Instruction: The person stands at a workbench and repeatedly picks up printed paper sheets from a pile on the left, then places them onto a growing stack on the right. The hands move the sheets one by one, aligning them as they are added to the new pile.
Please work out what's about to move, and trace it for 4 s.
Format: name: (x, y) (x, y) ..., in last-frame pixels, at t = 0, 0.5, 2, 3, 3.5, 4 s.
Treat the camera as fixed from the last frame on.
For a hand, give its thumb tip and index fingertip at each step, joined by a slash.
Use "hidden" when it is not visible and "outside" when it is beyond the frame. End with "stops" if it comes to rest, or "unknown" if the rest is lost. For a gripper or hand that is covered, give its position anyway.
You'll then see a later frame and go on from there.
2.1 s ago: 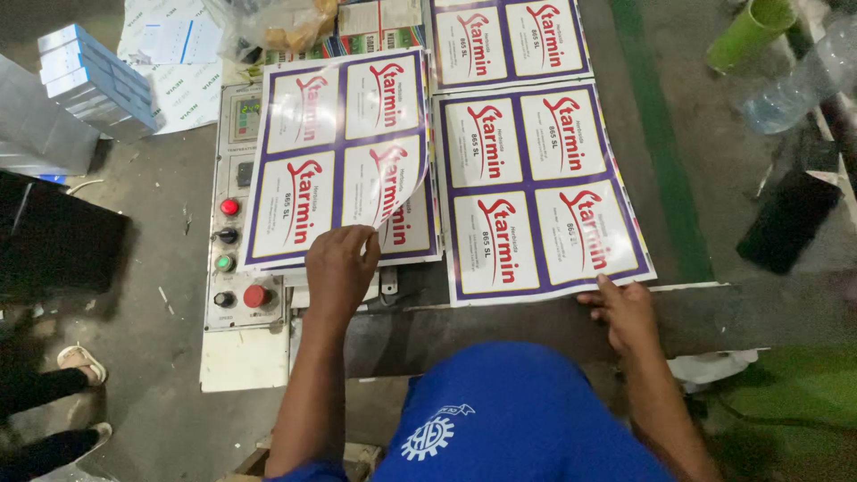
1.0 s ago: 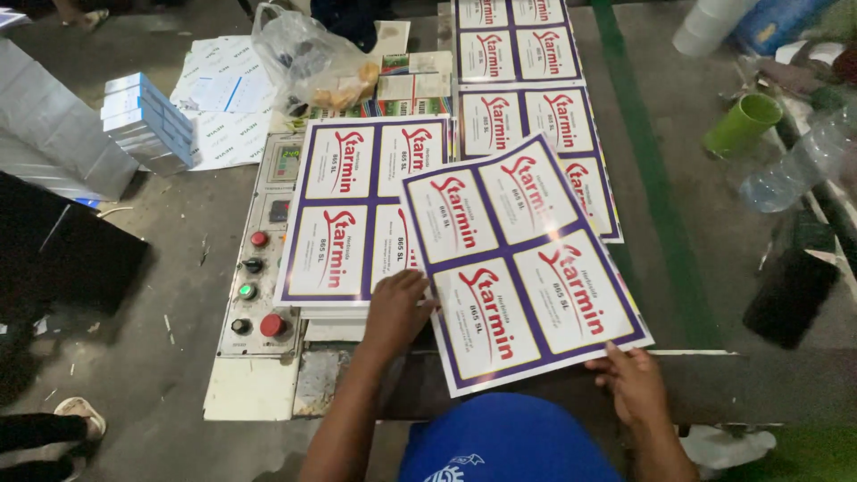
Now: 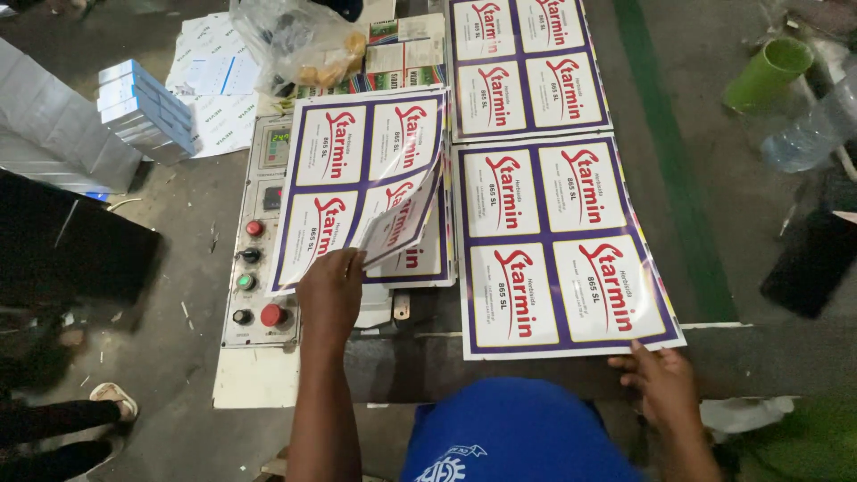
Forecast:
purple and white Starmin label sheet: (548, 238) (513, 16) stops
purple and white Starmin label sheet: (364, 186) (371, 189) (524, 214) (536, 151) stops
purple and white Starmin label sheet: hidden (409, 222) (409, 222) (365, 185) (450, 222) (524, 235)
left hand: (363, 255)/(357, 256) (365, 259)/(361, 255) (430, 304)/(414, 274) (389, 276)/(388, 272) (517, 338)/(514, 324) (414, 303)/(399, 268)
right hand: (635, 344)/(631, 335) (649, 327)/(617, 310) (626, 339)/(620, 331) (598, 301)/(590, 294) (528, 322)/(520, 317) (622, 336)/(618, 330)

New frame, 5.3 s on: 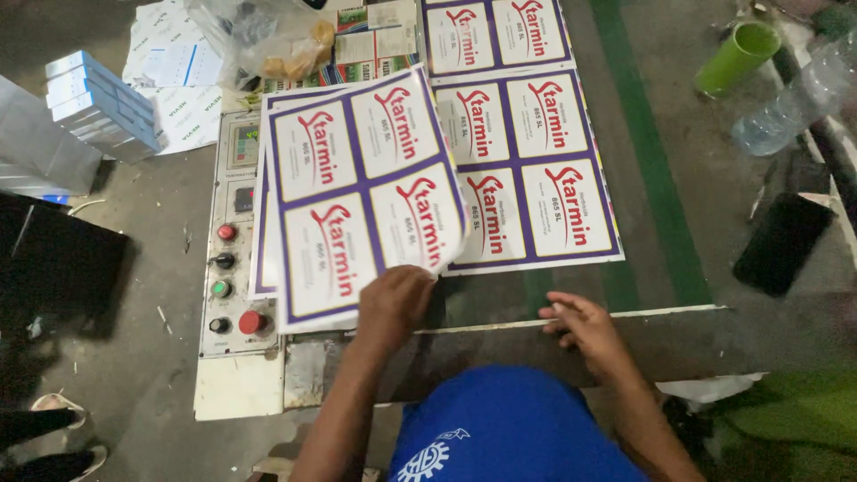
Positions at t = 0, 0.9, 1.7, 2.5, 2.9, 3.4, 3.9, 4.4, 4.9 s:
purple and white Starmin label sheet: (363, 187) (494, 217) (527, 217) (499, 53) stops
purple and white Starmin label sheet: (266, 201) (266, 201) (340, 171) (419, 218) (466, 215) (538, 222) (533, 222) (487, 51) (487, 51)
purple and white Starmin label sheet: hidden hidden (333, 177) (333, 177) (333, 177) (333, 177) (349, 172) (339, 169) (432, 213)
left hand: (427, 284)/(426, 277) (394, 283)/(382, 258) (337, 246)/(329, 247) (494, 324)/(488, 317) (421, 283)/(420, 274) (381, 285)/(375, 263) (365, 266)/(362, 268) (366, 270)/(363, 268) (508, 323)/(501, 313)
right hand: (557, 306)/(550, 296) (609, 316)/(603, 309) (619, 329)/(612, 323) (507, 308)/(498, 308) (570, 306)/(563, 302) (634, 331)/(631, 322) (621, 336)/(616, 330) (595, 292)/(590, 288) (521, 304)/(514, 305)

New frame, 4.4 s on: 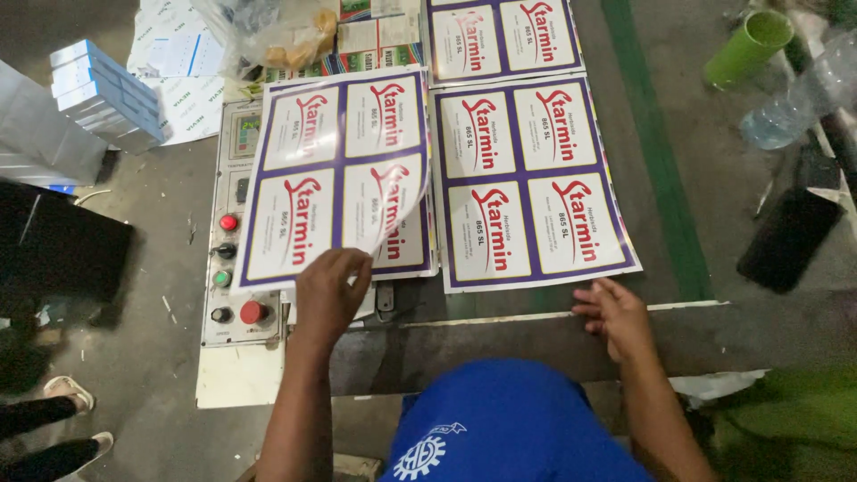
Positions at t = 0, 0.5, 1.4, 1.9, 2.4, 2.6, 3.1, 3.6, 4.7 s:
purple and white Starmin label sheet: (340, 163) (435, 208) (546, 223) (529, 210) (516, 155) stops
purple and white Starmin label sheet: hidden (316, 170) (344, 166) (352, 165) (380, 187) (410, 214) (470, 218) (538, 223) (505, 37)
purple and white Starmin label sheet: hidden hidden hidden hidden (286, 171) (286, 171) (286, 171) (343, 163) (380, 203)
left hand: (368, 263)/(365, 260) (510, 317)/(503, 306) (381, 259)/(379, 253) (383, 257)/(379, 254) (428, 283)/(425, 279) (494, 311)/(490, 302) (424, 266)/(422, 258) (385, 267)/(382, 254) (438, 288)/(434, 286)
right hand: (598, 286)/(593, 281) (523, 297)/(516, 297) (641, 326)/(638, 321) (612, 315)/(608, 310) (584, 291)/(577, 284) (534, 312)/(523, 298) (583, 303)/(578, 300) (647, 323)/(643, 317) (580, 303)/(575, 290)

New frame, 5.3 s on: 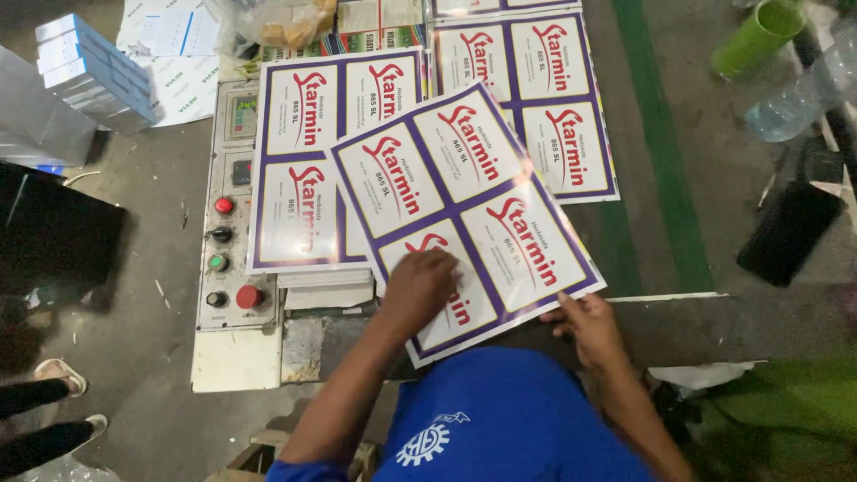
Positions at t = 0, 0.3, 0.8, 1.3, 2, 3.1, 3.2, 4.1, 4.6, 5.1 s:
purple and white Starmin label sheet: (451, 212) (516, 203) (550, 213) (536, 196) (508, 20) stops
purple and white Starmin label sheet: (316, 155) (316, 155) (356, 147) (372, 153) (441, 210) (544, 211) (541, 212) (480, 74) stops
purple and white Starmin label sheet: hidden hidden hidden hidden (316, 154) (341, 151) (338, 150) (386, 187) (396, 200) (427, 214)
left hand: (457, 280)/(455, 266) (402, 262)/(391, 228) (374, 244)/(374, 240) (392, 244)/(391, 242) (508, 308)/(503, 303) (370, 238)/(368, 237) (365, 234)/(363, 234) (448, 290)/(447, 284) (501, 315)/(504, 297) (423, 282)/(422, 274)
right hand: (562, 296)/(556, 291) (614, 303)/(609, 298) (645, 321)/(640, 315) (608, 301)/(605, 294) (535, 303)/(521, 298) (638, 320)/(632, 313) (636, 320)/(630, 314) (573, 295)/(565, 282) (514, 295)/(508, 294) (555, 311)/(552, 303)

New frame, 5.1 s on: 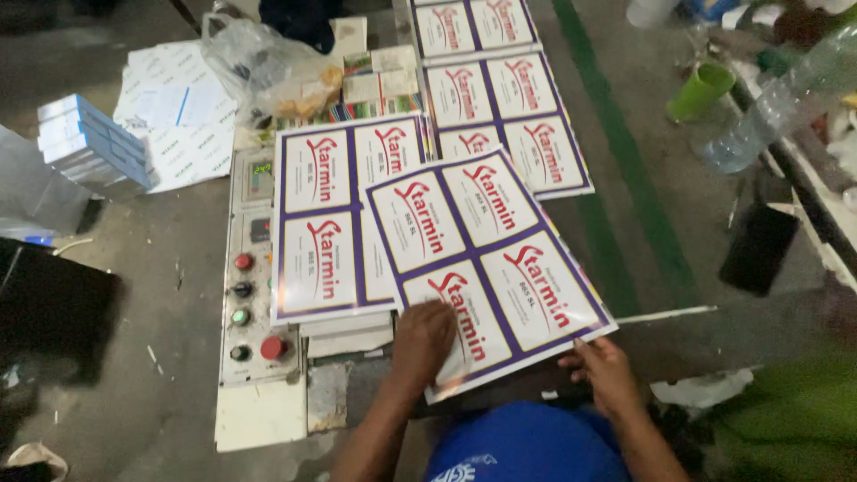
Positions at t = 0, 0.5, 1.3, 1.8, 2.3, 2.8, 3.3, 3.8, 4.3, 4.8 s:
purple and white Starmin label sheet: (473, 253) (573, 322) (565, 242) (606, 212) (606, 212) (606, 212) (606, 212) (606, 212) (606, 212) hidden
purple and white Starmin label sheet: (354, 206) (354, 206) (388, 244) (396, 240) (499, 300) (589, 280) (582, 260) (589, 214) stops
purple and white Starmin label sheet: hidden hidden hidden (416, 262) (416, 262) (416, 262) (383, 226) (386, 236) (494, 299) (577, 291)
left hand: (454, 321)/(452, 313) (409, 314)/(390, 288) (396, 301)/(391, 306) (373, 285)/(366, 283) (529, 365)/(526, 344) (429, 320)/(409, 289) (403, 300)/(395, 303) (362, 281)/(357, 276) (537, 365)/(531, 346) (422, 326)/(408, 294)
right hand: (577, 342)/(572, 334) (639, 377)/(634, 365) (596, 261)/(591, 258) (573, 318)/(567, 303) (526, 336)/(513, 334) (637, 343)/(630, 329) (606, 300)/(599, 293) (599, 298)/(594, 282) (535, 340)/(522, 338) (634, 346)/(626, 337)

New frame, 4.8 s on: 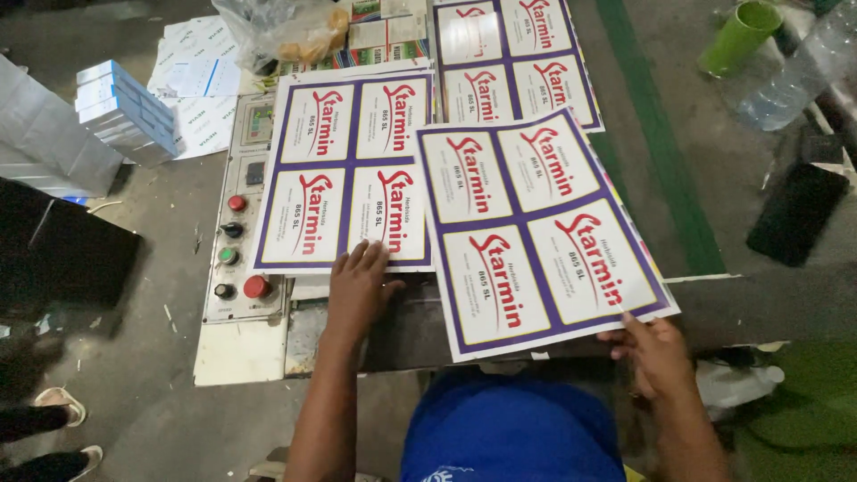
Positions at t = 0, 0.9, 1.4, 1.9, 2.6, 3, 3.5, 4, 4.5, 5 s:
purple and white Starmin label sheet: (521, 218) (520, 146) (520, 146) (520, 146) (520, 146) (520, 146) (520, 146) hidden hidden hidden
purple and white Starmin label sheet: (349, 163) (359, 178) (434, 224) (540, 229) (539, 218) (529, 163) stops
purple and white Starmin label sheet: hidden hidden (337, 160) (337, 160) (351, 157) (351, 153) (421, 240) (522, 233) (554, 244) (530, 209)
purple and white Starmin label sheet: hidden hidden hidden hidden hidden (343, 158) (343, 158) (343, 158) (355, 168) (375, 184)
left hand: (397, 282)/(384, 249) (387, 264)/(384, 260) (514, 330)/(509, 307) (390, 272)/(377, 245) (353, 225)/(344, 228) (364, 244)/(360, 241) (517, 345)/(510, 325) (392, 286)/(379, 247) (364, 247)/(360, 246) (389, 259)/(385, 257)
right hand: (627, 317)/(621, 309) (607, 267)/(606, 258) (533, 315)/(524, 313) (650, 337)/(644, 328) (627, 322)/(622, 316) (622, 314)/(618, 299) (527, 325)/(519, 327) (630, 338)/(620, 335) (659, 358)/(652, 353) (616, 304)/(612, 300)

